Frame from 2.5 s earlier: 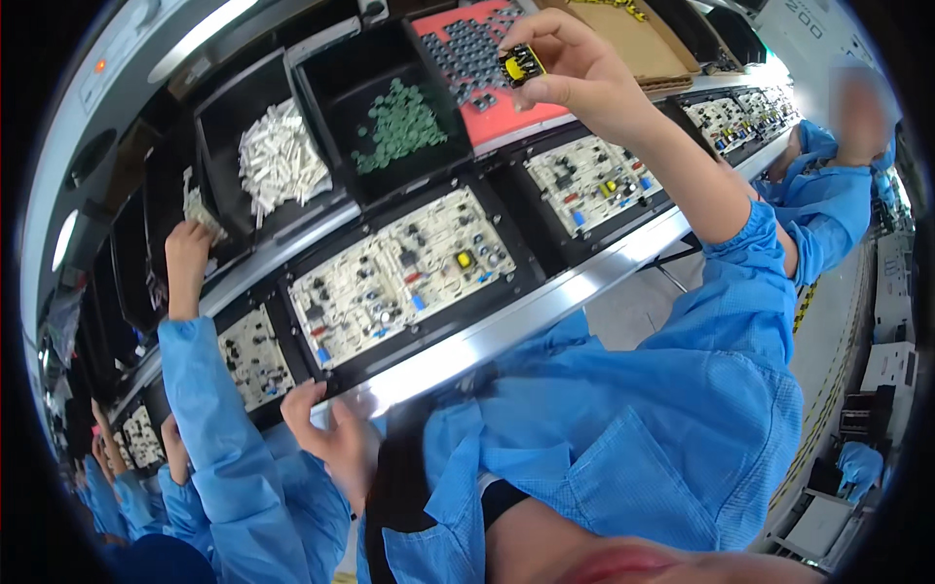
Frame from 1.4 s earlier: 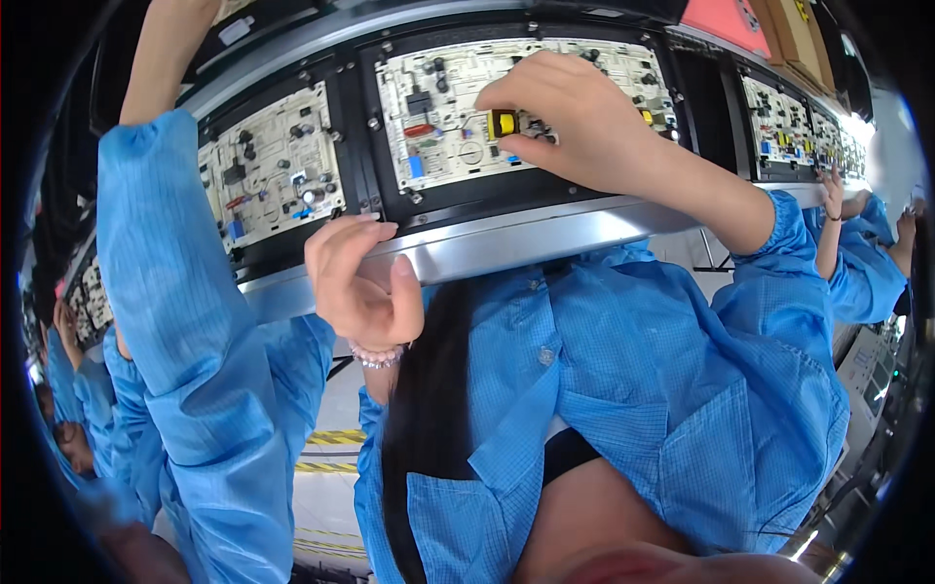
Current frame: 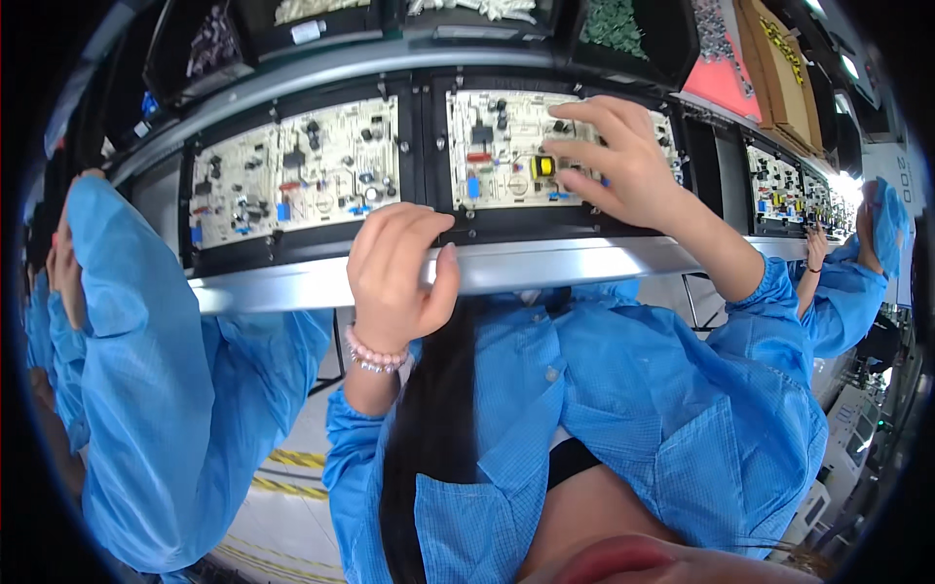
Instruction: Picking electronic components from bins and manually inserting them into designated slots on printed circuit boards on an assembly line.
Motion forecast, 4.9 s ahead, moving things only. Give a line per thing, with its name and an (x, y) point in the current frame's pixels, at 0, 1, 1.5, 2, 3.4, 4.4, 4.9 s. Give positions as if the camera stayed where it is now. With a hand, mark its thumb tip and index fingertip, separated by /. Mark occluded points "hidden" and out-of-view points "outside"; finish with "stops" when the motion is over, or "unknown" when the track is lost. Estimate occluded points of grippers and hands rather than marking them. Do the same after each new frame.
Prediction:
small black and silver component: hidden hidden hidden (749, 96) (691, 135) (625, 134) (472, 117)
white plastic connector: hidden hidden outside (270, 153) (272, 147) (279, 144) (280, 143)
left hand: (441, 245)/(442, 215) (462, 16)/(441, 12) outside (270, 161)/(264, 151) (273, 142)/(263, 148) (283, 143)/(273, 154) (276, 144)/(271, 156)
right hand: (573, 161)/(563, 142) (726, 72)/(740, 71) (734, 81)/(742, 77) (747, 102)/(752, 84) (693, 145)/(689, 124) (633, 143)/(621, 120) (481, 130)/(470, 110)

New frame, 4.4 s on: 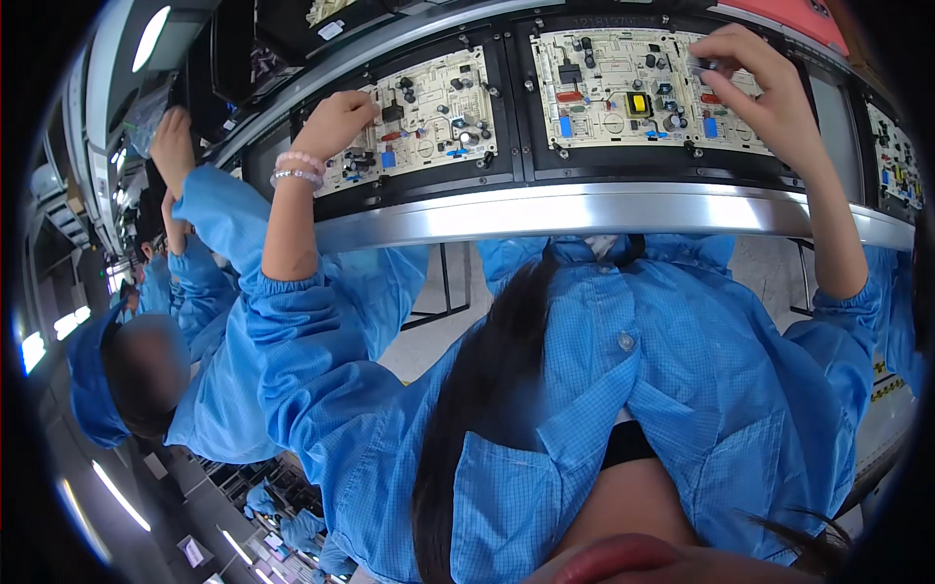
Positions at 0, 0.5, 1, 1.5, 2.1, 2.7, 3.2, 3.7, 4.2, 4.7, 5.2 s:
small black and silver component: (707, 64) (538, 63) (515, 64) (482, 65) (478, 70) (483, 67) (467, 76) (456, 95) hidden hidden hidden
left hand: (376, 107)/(370, 117) (370, 109)/(368, 120) (368, 105)/(368, 113) (375, 105)/(365, 120) (374, 105)/(366, 120) (377, 103)/(369, 115) (386, 97)/(371, 109) outside outside outside outside
right hand: (717, 74)/(700, 49) (549, 74)/(535, 56) (522, 73)/(507, 60) (496, 71)/(485, 57) (490, 74)/(477, 60) (495, 74)/(480, 62) (477, 75)/(459, 70) (462, 93)/(446, 95) (466, 95)/(448, 81) (479, 98)/(470, 92) (493, 94)/(484, 95)

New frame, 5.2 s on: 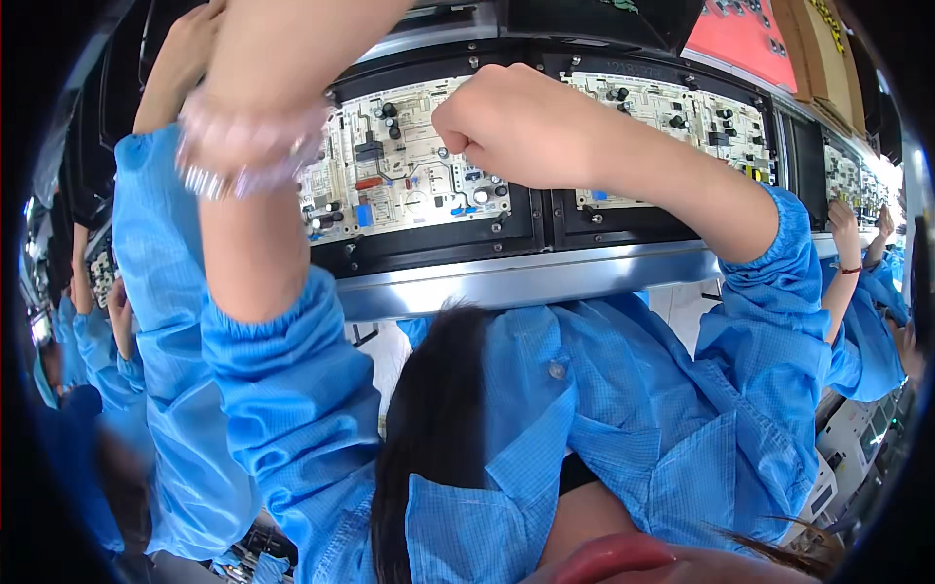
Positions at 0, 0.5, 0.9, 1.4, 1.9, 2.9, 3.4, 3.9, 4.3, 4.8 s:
yellow and black transformer: hidden hidden hidden hidden hidden (809, 12) hidden (747, 32) (502, 120) (523, 151)
small black and silver component: hidden hidden (513, 145) (549, 141) stops
small green disc component: hidden (289, 207) (307, 187) (259, 210) hidden hidden hidden hidden (273, 204) (270, 214)
left hand: outside (285, 218)/(276, 196) (296, 202)/(294, 183) (249, 216)/(249, 199) (227, 231)/(225, 221) (224, 229)/(222, 217) (216, 220)/(215, 210) (261, 205)/(256, 187) (270, 215)/(263, 199) (269, 224)/(261, 206)
right hand: (504, 130)/(491, 129) (491, 141)/(482, 136) (510, 128)/(505, 117) (826, 67)/(824, 65) unknown

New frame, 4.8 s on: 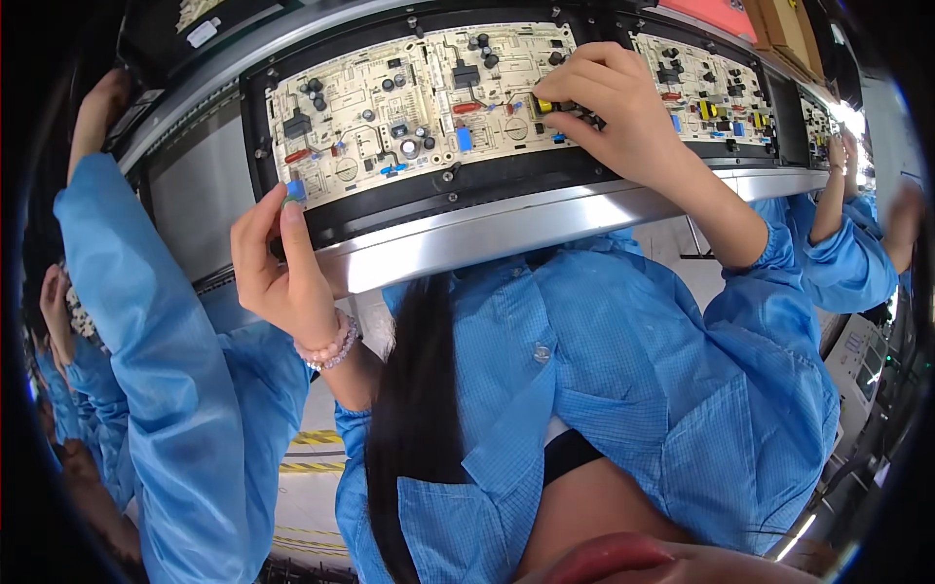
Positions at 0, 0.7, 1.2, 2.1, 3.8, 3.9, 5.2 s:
yellow and black transformer: (548, 102) (577, 104) stops
small green disc component: (289, 196) (260, 146) (359, 143) (466, 109) hidden hidden hidden
left hand: (288, 207)/(277, 188) (253, 156)/(244, 148) (344, 155)/(345, 139) (452, 120)/(458, 110) (545, 123)/(561, 100) (550, 114)/(567, 90) (269, 108)/(269, 101)
right hand: (556, 116)/(546, 94) (630, 107)/(619, 82) (678, 140)/(672, 122) (691, 152)/(686, 137) (692, 104)/(683, 83) (699, 102)/(692, 81) outside

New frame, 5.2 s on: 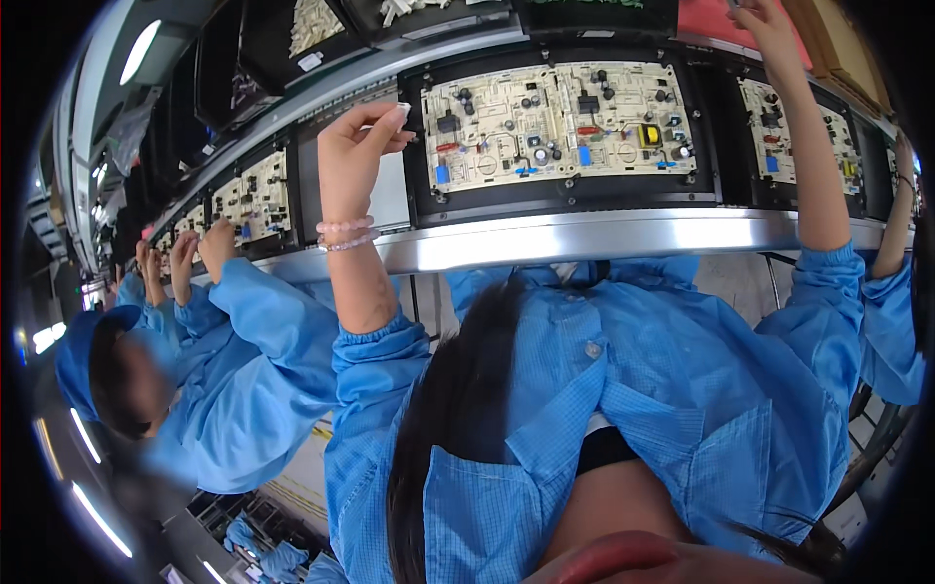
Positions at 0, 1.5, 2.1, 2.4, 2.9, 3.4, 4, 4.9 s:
small black and silver component: (735, 7) (554, 97) hidden hidden hidden (545, 125) (656, 134) (656, 134)
left hand: (402, 112)/(402, 106) (433, 96)/(404, 101) outside outside (432, 2)/(425, 1) outside (439, 16)/(428, 11) (453, 32)/(446, 24)
right hand: (736, 11)/outside (562, 90)/(539, 87) (543, 120)/(530, 118) (544, 125)/(541, 123) (551, 120)/(535, 128) (553, 117)/(538, 114) (786, 15)/(780, 5) unknown

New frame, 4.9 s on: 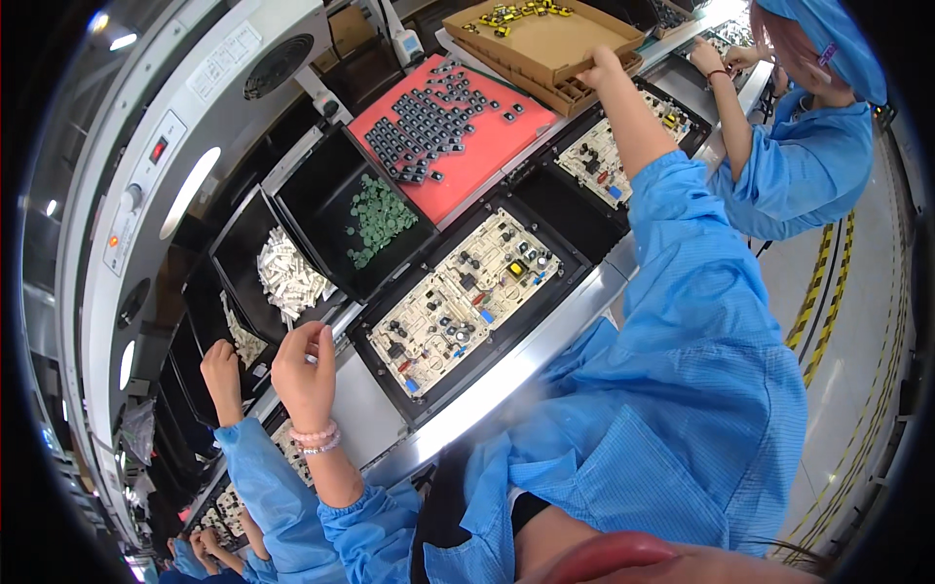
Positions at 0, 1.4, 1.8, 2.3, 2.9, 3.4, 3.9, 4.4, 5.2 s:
yellow and black transformer: hidden hidden hidden hidden hidden hidden hidden (478, 272) (445, 325)
shallow cardboard tray of transformers: (544, 32) (548, 26) (554, 39) (555, 48) hidden hidden (571, 80) stops
left hand: (322, 334)/(317, 330) (314, 342)/(311, 339) (314, 343)/(312, 340) (313, 351)/(311, 348) (293, 342)/(287, 334) (302, 306)/(297, 300) (285, 306)/(279, 297) (354, 254)/(357, 256) (345, 261)/(349, 261)
right hand: (582, 51)/(586, 46) (588, 67)/(596, 48) (598, 71)/(607, 59) (603, 62)/(610, 60) (593, 38)/(608, 33) (584, 61)/(581, 52) (561, 35)/(566, 26) (491, 281)/(468, 268) (454, 326)/(435, 318)

